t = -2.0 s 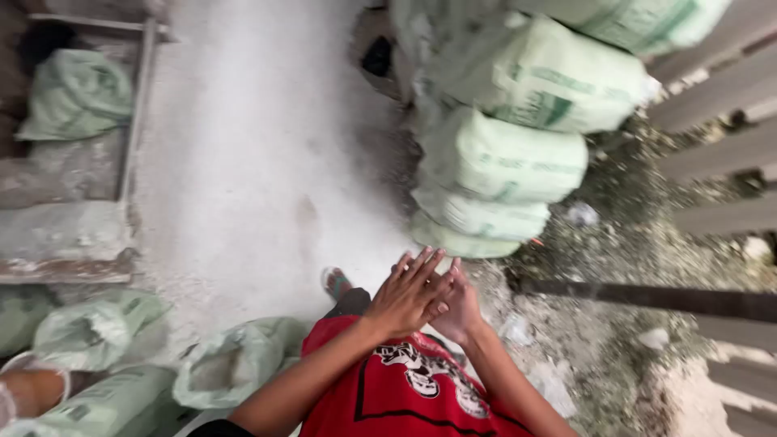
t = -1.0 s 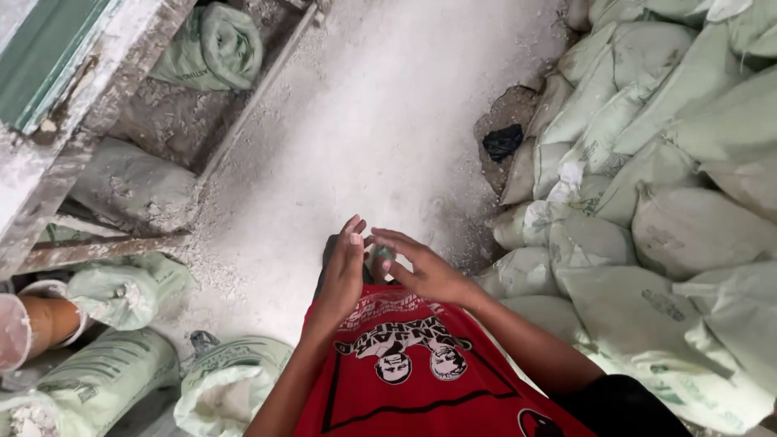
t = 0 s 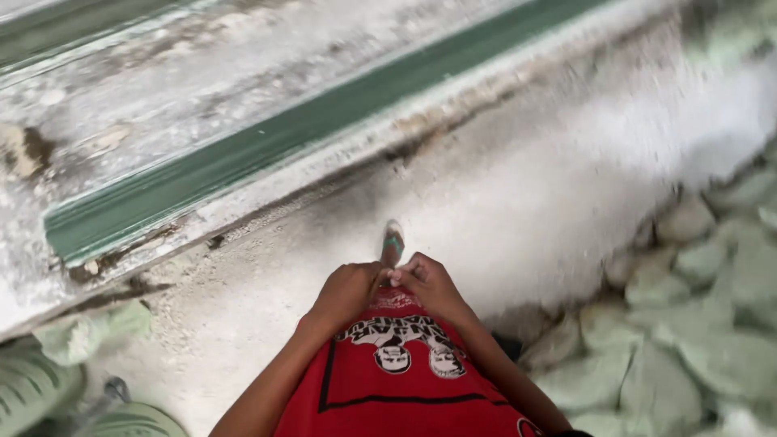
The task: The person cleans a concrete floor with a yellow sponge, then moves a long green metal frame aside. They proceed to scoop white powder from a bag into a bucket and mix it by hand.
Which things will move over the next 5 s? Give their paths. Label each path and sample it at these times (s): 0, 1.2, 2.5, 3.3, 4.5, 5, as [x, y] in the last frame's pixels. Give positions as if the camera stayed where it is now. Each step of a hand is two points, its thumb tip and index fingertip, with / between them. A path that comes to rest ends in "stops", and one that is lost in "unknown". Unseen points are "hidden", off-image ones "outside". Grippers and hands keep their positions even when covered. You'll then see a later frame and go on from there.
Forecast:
long green cornice mold: [334, 113] [323, 73] [396, 23] outside outside outside
left hand: [384, 271]/[374, 289] [95, 239]/[86, 246] [262, 134]/[269, 107] [244, 125]/[243, 105] [203, 23]/outside [229, 9]/outside
right hand: [396, 271]/[403, 273] [315, 150]/[319, 143] [328, 104]/[347, 113] outside outside outside

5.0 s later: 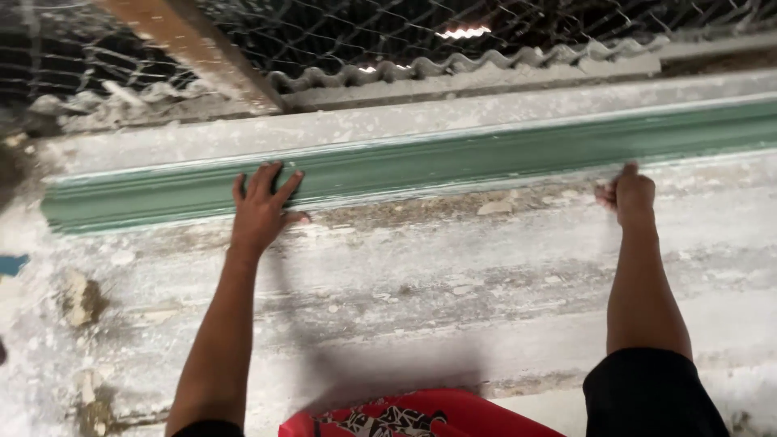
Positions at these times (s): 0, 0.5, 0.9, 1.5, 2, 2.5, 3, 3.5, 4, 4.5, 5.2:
long green cornice mold: [455, 159] [436, 155] [453, 104] stops
orange-yellow flat scraper: outside outside outside outside outside outside [10, 262] outside [3, 326] outside [69, 296]
left hand: [309, 220]/[300, 174] [296, 160]/[299, 154] [311, 211]/[312, 205] [97, 357]/[98, 344] outside outside outside/[6, 270] outside outside outside [70, 288]/[73, 271]
right hand: [635, 161]/[615, 182] [495, 230]/[488, 231] [431, 313]/[427, 317] [311, 322]/[310, 325] [134, 401]/[141, 388] [137, 406]/[140, 392] [146, 402]/[149, 391] [144, 404]/[146, 392] [151, 399]/[152, 389] [181, 376]/[200, 352] [179, 377]/[202, 354]

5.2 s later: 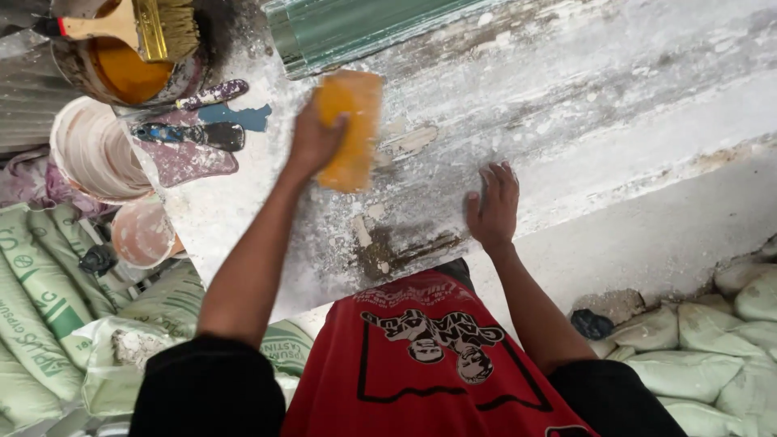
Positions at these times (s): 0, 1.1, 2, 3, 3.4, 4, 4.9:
orange-yellow flat scraper: [347, 131] [366, 155] [425, 135] [278, 261] [278, 243] [330, 250] [564, 158]
left hand: [355, 117]/[342, 105] [376, 141]/[356, 118] [429, 121]/[413, 98] [276, 252]/[262, 246] [280, 236]/[267, 220] [328, 239]/[315, 222] [569, 139]/[556, 111]
right hand: [470, 193]/[480, 170] [472, 198]/[490, 168] [471, 201]/[492, 170] [472, 198]/[489, 168] [504, 217]/[517, 186] [549, 261]/[560, 246] [669, 215]/[663, 196]

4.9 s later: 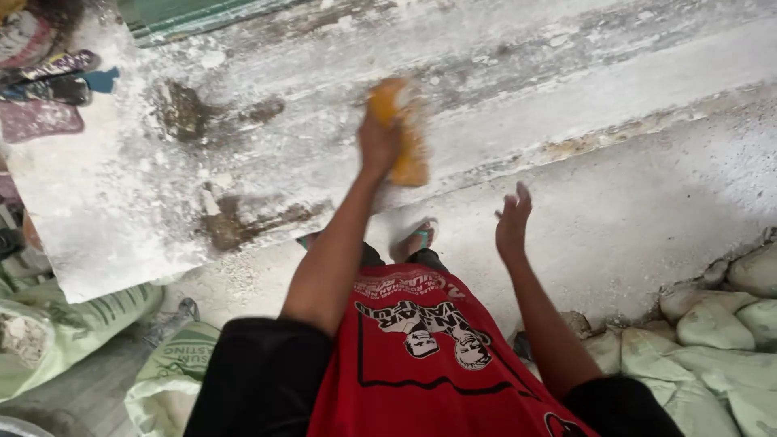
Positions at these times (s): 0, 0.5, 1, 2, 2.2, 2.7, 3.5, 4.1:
orange-yellow flat scraper: [399, 132] [240, 143] [427, 82] [587, 64] [432, 130] [586, 112] [649, 78] [535, 62]
left hand: [400, 113]/[389, 87] [230, 133]/[195, 117] [424, 69]/[428, 69] [589, 49]/[567, 32] [430, 119]/[411, 118] [587, 98]/[559, 91] [650, 67]/[626, 58] [533, 42]/[513, 35]
right hand: [513, 197]/[521, 184] [567, 233]/[575, 224] [561, 153]/[560, 142] [648, 86]/[648, 70] [643, 92]/[644, 70] [660, 88]/[659, 68] [710, 88]/[720, 72] [744, 33]/[762, 6]

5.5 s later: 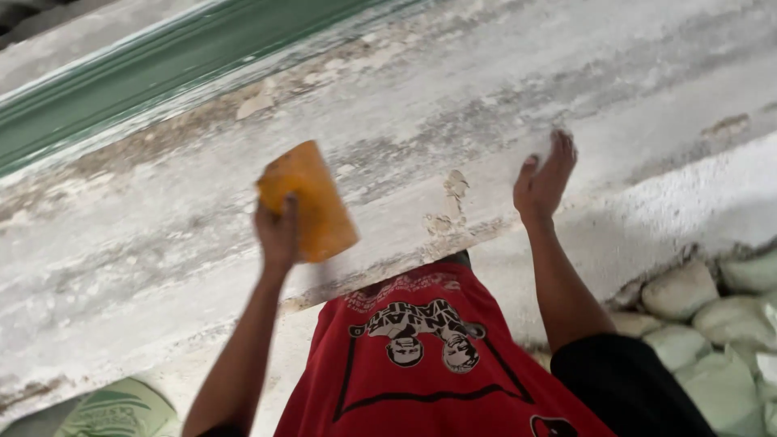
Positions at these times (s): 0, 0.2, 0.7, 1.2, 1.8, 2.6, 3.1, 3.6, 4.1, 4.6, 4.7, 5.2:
orange-yellow flat scraper: [307, 202] [452, 147] [359, 251] [401, 259] [576, 177] [641, 138] [692, 130] [710, 146] outside [555, 134] [588, 89] [647, 26]
left hand: [291, 195]/[286, 188] [457, 132]/[453, 133] [358, 289]/[383, 278] [401, 274]/[415, 271] [574, 204]/[594, 201] [644, 162]/[652, 166] [692, 148]/[705, 151] [716, 164]/[724, 164] outside [556, 128]/[533, 119] [585, 88]/[566, 77] [644, 37]/[635, 26]
right hand: [530, 156]/[552, 132] [532, 160]/[554, 133] [537, 160]/[556, 131] [640, 167]/[649, 141] [694, 195]/[689, 171] outside/[753, 232] outside outside outside outside outside outside

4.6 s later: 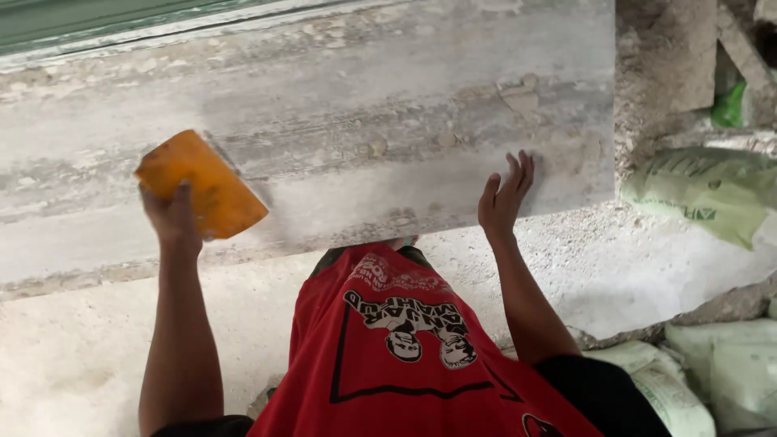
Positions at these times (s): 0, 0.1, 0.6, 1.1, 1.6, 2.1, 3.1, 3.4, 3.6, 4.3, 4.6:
orange-yellow flat scraper: [203, 185] [271, 152] [327, 109] [498, 85] [428, 115] [427, 137] [591, 77] [533, 102] [514, 168] [624, 183] [501, 180]
left hand: [199, 179]/[171, 166] [259, 150]/[249, 137] [318, 118]/[322, 107] [497, 77]/[503, 39] [428, 112]/[413, 89] [433, 130]/[397, 107] [591, 64]/[584, 31] [543, 99]/[523, 62] [516, 159]/[491, 144] [627, 172]/[612, 147] [503, 167]/[475, 143]
right hand: [495, 173]/[507, 154] [489, 159]/[508, 139] [490, 162]/[515, 140] [503, 157]/[523, 139] [490, 166]/[515, 143] [619, 179]/[644, 164] [634, 169]/[634, 150] [638, 169]/[633, 151] [635, 172]/[630, 153] [662, 220]/[650, 209] [647, 181]/[659, 170]

